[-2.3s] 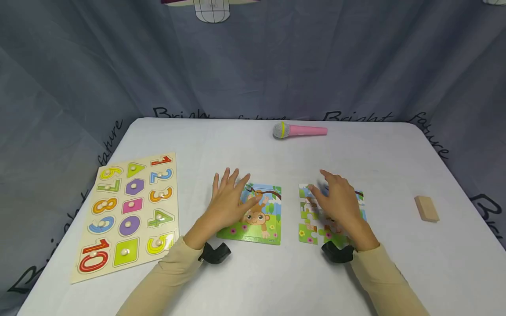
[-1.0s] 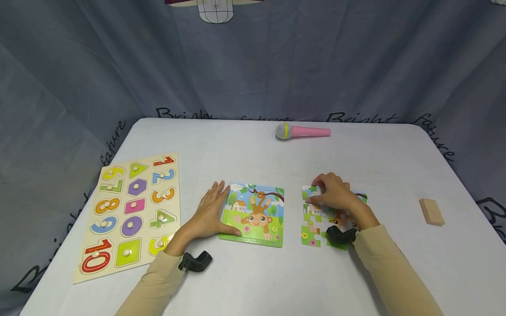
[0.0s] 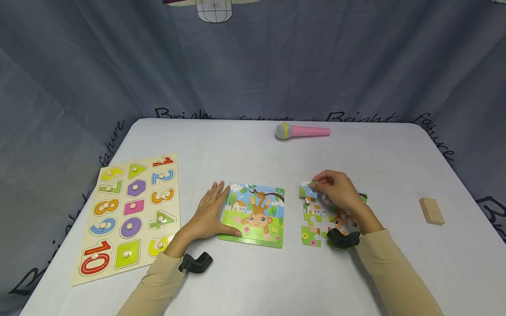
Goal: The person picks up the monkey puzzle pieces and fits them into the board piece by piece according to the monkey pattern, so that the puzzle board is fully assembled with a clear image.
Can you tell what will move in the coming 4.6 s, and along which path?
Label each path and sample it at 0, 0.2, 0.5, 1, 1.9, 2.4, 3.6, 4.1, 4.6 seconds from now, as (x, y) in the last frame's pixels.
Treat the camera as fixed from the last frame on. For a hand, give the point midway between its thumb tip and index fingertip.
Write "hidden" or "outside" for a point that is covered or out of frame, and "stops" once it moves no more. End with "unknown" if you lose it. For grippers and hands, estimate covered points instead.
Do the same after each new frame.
corner puzzle piece with white cloud: (308, 190) (299, 189) (273, 192) (243, 192) stops
right hand: (317, 184) (308, 184) (282, 186) (252, 187) (247, 191) (241, 214) (308, 188) (358, 183) (349, 193)

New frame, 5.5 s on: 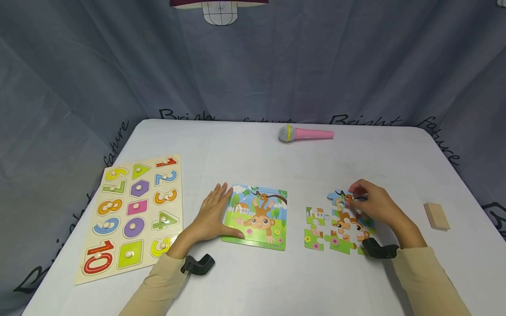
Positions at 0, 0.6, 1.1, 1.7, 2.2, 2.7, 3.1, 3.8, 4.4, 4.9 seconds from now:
edge puzzle piece with branch and monkey tail: (341, 198) (331, 197) (299, 196) (259, 195) stops
right hand: (354, 198) (345, 195) (311, 193) (272, 194) (267, 194) (265, 198) (261, 211) (260, 213) (313, 201) (378, 196)

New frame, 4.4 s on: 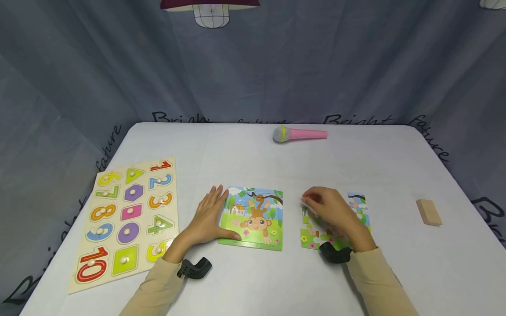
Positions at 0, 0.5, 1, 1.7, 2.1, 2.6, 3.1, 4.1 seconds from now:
corner puzzle piece with sky and branch: (357, 201) (357, 201) (357, 201) (358, 200) (358, 201) (327, 195) (280, 199) (270, 200)
right hand: (308, 200) (371, 194) (371, 198) (366, 201) (372, 195) (342, 190) (293, 194) (280, 197)

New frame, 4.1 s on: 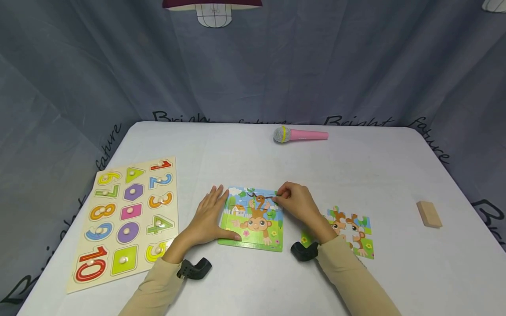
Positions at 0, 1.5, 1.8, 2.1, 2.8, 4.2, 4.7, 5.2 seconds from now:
right hand: (281, 198) (273, 217) (273, 218) (273, 217) (273, 218) (324, 217) stops

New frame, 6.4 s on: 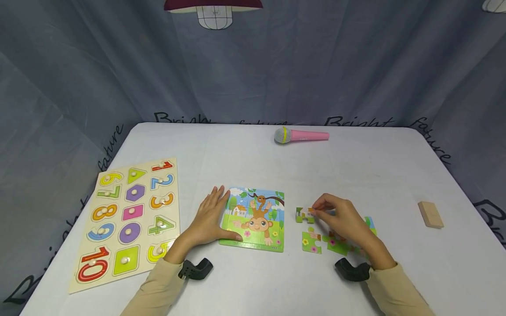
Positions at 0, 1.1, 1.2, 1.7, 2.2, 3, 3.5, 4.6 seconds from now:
edge puzzle piece with house: (305, 215) (241, 210) stops
right hand: (318, 213) (253, 205) (250, 206) (250, 209) (249, 211) (245, 216) (245, 217) (316, 207)

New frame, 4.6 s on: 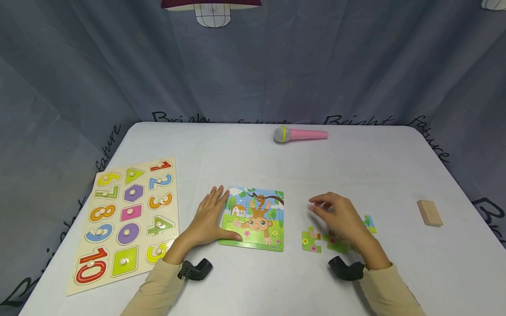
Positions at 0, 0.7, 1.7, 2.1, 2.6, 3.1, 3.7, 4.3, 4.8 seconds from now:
puzzle piece with monkey head and eye: (340, 222) (340, 222) (340, 222) (339, 221) (340, 217) (309, 214) (256, 213) stops
right hand: (315, 206) (355, 216) (348, 225) (352, 220) (353, 214) (321, 210) (269, 210) (262, 212) (261, 214)

